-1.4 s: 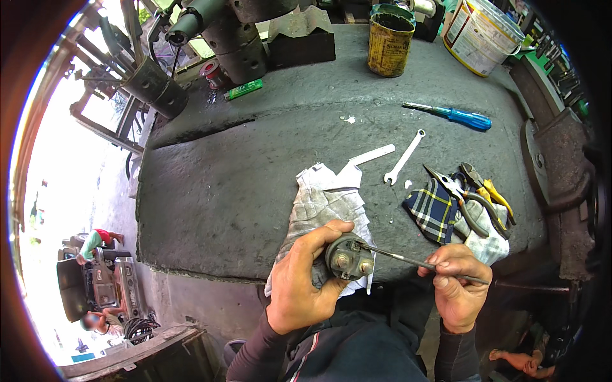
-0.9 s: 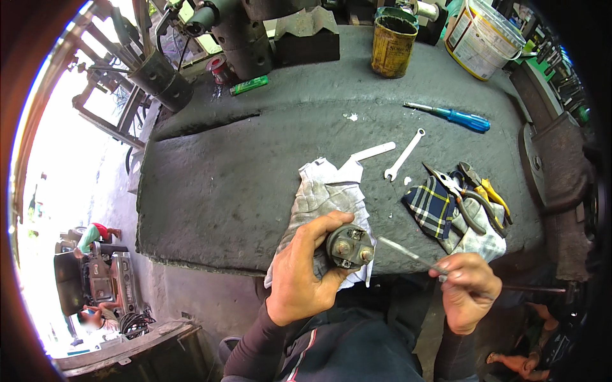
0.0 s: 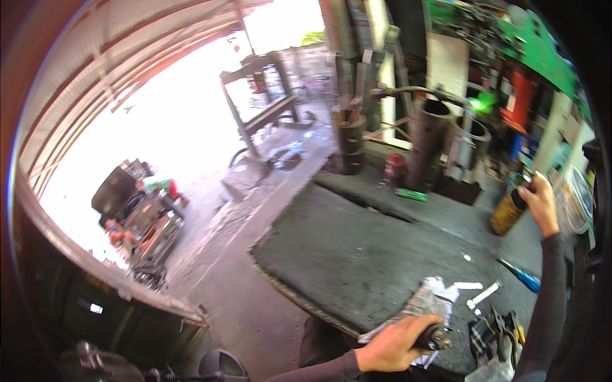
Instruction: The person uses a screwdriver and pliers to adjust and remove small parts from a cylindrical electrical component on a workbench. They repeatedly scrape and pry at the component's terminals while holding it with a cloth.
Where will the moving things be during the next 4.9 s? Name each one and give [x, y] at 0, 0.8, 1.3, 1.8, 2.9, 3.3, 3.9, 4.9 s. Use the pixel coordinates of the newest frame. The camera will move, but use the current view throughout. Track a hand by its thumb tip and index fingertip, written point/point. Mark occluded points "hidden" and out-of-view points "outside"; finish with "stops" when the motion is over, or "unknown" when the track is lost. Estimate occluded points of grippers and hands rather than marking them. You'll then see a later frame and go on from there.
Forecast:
long thin metal rod tool: hidden hidden [520, 320] [483, 351] [481, 353] [480, 348] [483, 343] [473, 351]
left hand: [420, 351]/[440, 316] [432, 344]/[443, 312] [421, 345]/[434, 313] [418, 349]/[431, 318] stops

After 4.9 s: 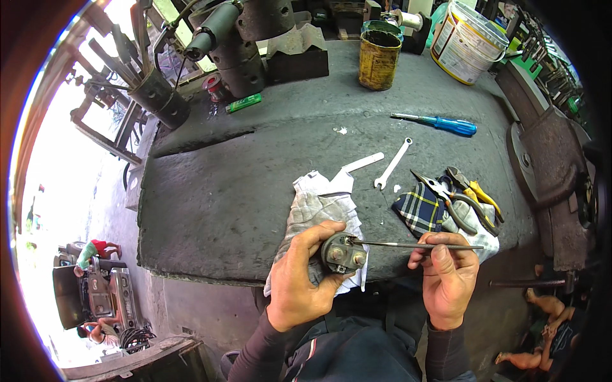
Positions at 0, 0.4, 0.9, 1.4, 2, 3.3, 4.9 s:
black cylindrical solenoid with terminals: [343, 253] [343, 252] [344, 252] [344, 252] [346, 252] [348, 242] [370, 225]
long thin metal rod tool: [419, 245] [418, 241] [424, 243] [417, 238] [431, 239] [444, 64] hidden
left hand: [347, 270]/[328, 232] [347, 269]/[328, 232] [347, 269]/[329, 230] [347, 269]/[329, 229] [348, 269]/[331, 228] [352, 262]/[338, 222] [371, 247]/[357, 206]
right hand: [436, 249]/[430, 237] [439, 237]/[427, 236] [447, 240]/[435, 236] [442, 232]/[429, 232] [458, 236]/[446, 232] [450, 56]/[446, 70] [454, 86]/[452, 76]

